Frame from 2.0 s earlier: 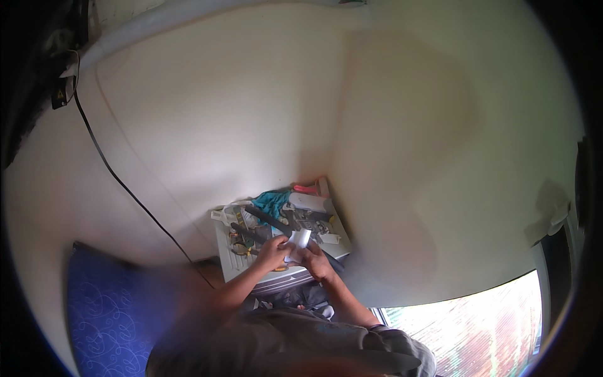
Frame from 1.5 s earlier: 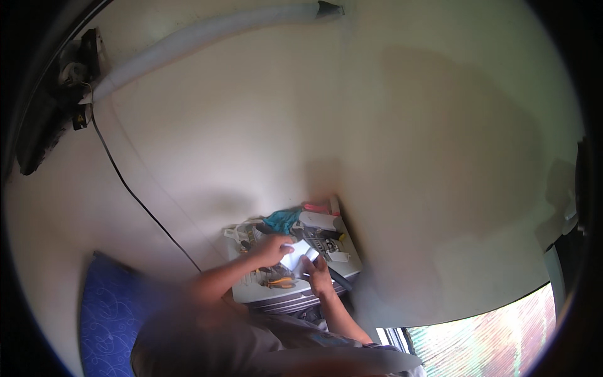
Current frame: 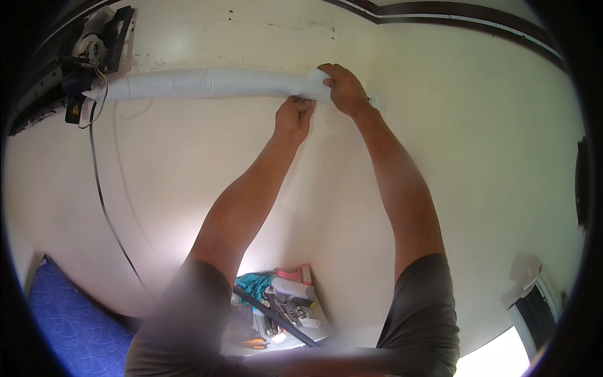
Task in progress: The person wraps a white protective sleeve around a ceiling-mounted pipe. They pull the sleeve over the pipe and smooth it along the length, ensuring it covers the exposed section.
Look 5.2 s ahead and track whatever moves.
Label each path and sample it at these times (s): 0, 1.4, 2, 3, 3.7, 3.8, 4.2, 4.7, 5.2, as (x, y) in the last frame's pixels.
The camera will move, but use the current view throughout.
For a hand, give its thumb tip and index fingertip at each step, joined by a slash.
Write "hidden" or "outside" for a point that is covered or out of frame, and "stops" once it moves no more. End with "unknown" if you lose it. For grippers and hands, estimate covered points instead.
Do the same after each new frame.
roll of white wrapping tape: (318, 81) (315, 87) (305, 98) (317, 106) (326, 96) (329, 86) (339, 82) (327, 88) (329, 95)
left hand: (307, 100)/(305, 89) (303, 100)/(296, 94) (310, 103)/(304, 98) (315, 96)/(315, 103) (308, 99)/(319, 83) (311, 97)/(320, 81) (330, 89)/(333, 74) (315, 102)/(323, 73) (312, 101)/(321, 79)
right hand: (326, 81)/(322, 71) (315, 103)/(309, 83) (318, 104)/(309, 82) (321, 119)/(329, 90) (339, 103)/(336, 90) (342, 96)/(338, 83) (346, 79)/(348, 73) (335, 78)/(330, 77) (334, 108)/(331, 100)

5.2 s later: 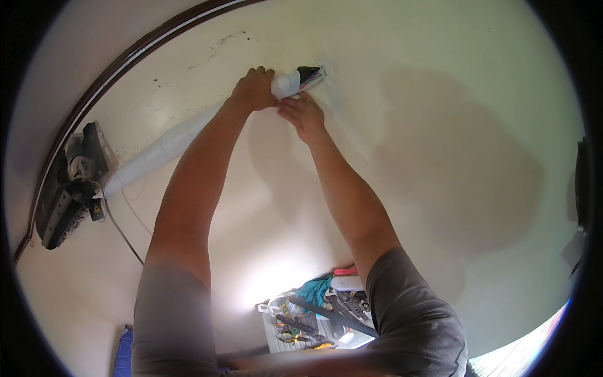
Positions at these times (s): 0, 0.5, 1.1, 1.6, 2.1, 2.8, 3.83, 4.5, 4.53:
roll of white wrapping tape: (285, 88) (280, 99) (270, 104) (272, 114) (296, 106) (294, 72) (282, 80) stops
left hand: (273, 102)/(269, 79) (268, 99)/(267, 77) (271, 102)/(278, 87) (274, 99)/(278, 84) (277, 106)/(302, 89) (293, 67)/(288, 62) (275, 77)/(276, 70) (265, 69)/(270, 68) (265, 69)/(270, 68)
right hand: (297, 97)/(293, 91) (279, 103)/(283, 94) (278, 102)/(282, 97) (285, 100)/(276, 102) (305, 92)/(301, 94) (302, 90)/(301, 89) (297, 84)/(288, 86) stops

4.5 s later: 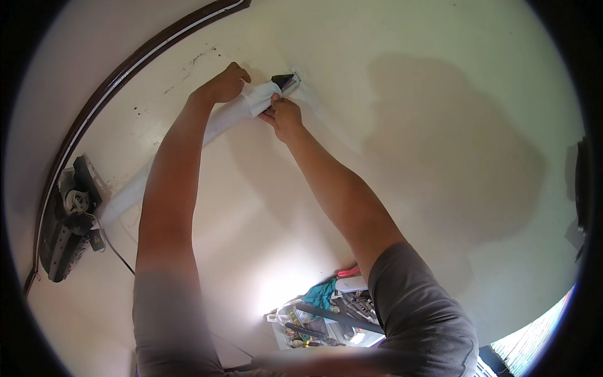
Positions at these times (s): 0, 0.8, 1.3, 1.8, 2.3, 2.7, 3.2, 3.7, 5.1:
roll of white wrapping tape: (255, 92) (256, 96) (260, 99) (264, 102) (264, 104) (255, 113) (273, 113) (290, 117) (287, 78)
left hand: (240, 83)/(245, 81) (244, 85)/(238, 83) (255, 84)/(244, 96) (264, 85)/(256, 90) (263, 85)/(261, 87) (264, 83)/(266, 89) (271, 82)/(263, 89) (275, 99)/(269, 79) (282, 90)/(274, 74)
right hand: (273, 93)/(266, 96) (272, 100)/(268, 103) (272, 98)/(268, 97) (276, 100)/(274, 101) (269, 107)/(270, 104) (262, 108)/(260, 107) (276, 103)/(273, 102) (290, 107)/(292, 106) (283, 95)/(283, 94)

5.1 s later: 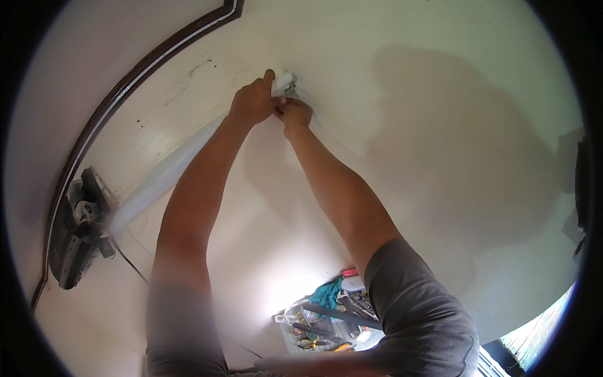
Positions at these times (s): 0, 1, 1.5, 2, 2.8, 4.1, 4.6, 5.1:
roll of white wrapping tape: (282, 84) (257, 98) (253, 96) (266, 101) (269, 99) (260, 123) (277, 118) (278, 118)
left hand: (277, 97)/(269, 81) (240, 91)/(245, 91) (236, 99)/(250, 91) (255, 114)/(252, 97) (255, 114)/(257, 102) (265, 88)/(265, 86) (261, 83)/(267, 82) (264, 77)/(272, 76)
right hand: (279, 100)/(280, 99) (281, 99)/(283, 98) (283, 101)/(286, 97) (283, 98)/(278, 95) (278, 100)/(274, 100) (270, 109)/(267, 110) (281, 102)/(282, 109) (276, 104)/(285, 113)

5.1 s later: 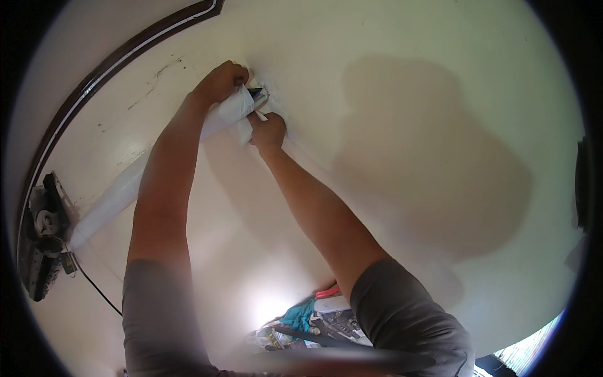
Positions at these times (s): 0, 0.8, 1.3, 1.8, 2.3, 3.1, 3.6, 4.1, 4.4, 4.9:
roll of white wrapping tape: (248, 129) (259, 135) (253, 141) (258, 144) (241, 97) (252, 76) hidden hidden hidden (256, 73)
left hand: (236, 83)/(245, 83) (254, 94)/(245, 95) (258, 90)/(244, 89) (247, 99)/(243, 93) (224, 95)/(235, 74) (245, 84)/(242, 74) (236, 119)/(238, 114) (272, 122)/(254, 97) (273, 120)/(252, 97) (267, 111)/(257, 94)
right hand: (247, 113)/(256, 124) (259, 119)/(265, 123) (259, 122)/(262, 127) (266, 122)/(265, 128) (254, 84)/(256, 91) (258, 117)/(246, 88) (261, 118)/(245, 85) (238, 85)/(262, 77) (244, 76)/(264, 69) (241, 70)/(255, 64)

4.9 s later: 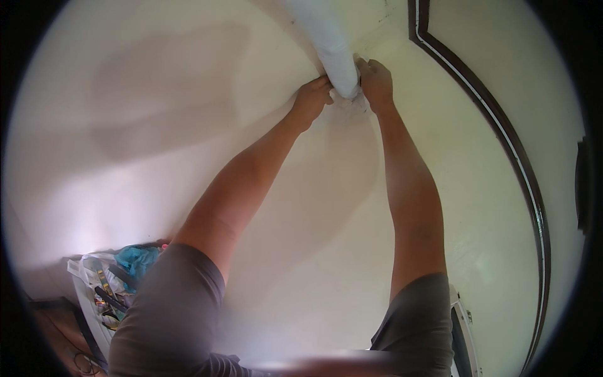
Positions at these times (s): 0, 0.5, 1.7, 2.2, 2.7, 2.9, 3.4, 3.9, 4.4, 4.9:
roll of white wrapping tape: (358, 74) (358, 58) (322, 79) (317, 76) (312, 74) (314, 77) (320, 89) stops
left hand: (333, 99)/(334, 77) (323, 93)/(328, 73) (321, 70)/(319, 62) (320, 74)/(317, 62) (319, 77)/(316, 60) (319, 82)/(315, 68) (330, 92)/(323, 81) (326, 90)/(320, 88) (330, 95)/(318, 96) (327, 92)/(319, 91)
right hand: (362, 63)/(363, 70) (362, 61)/(363, 45) (349, 50)/(335, 61) (342, 57)/(332, 59) (353, 82)/(348, 87) (352, 83)/(349, 89) (353, 88)/(352, 94) (356, 87)/(353, 91) (350, 81)/(345, 82) (356, 85)/(349, 83)

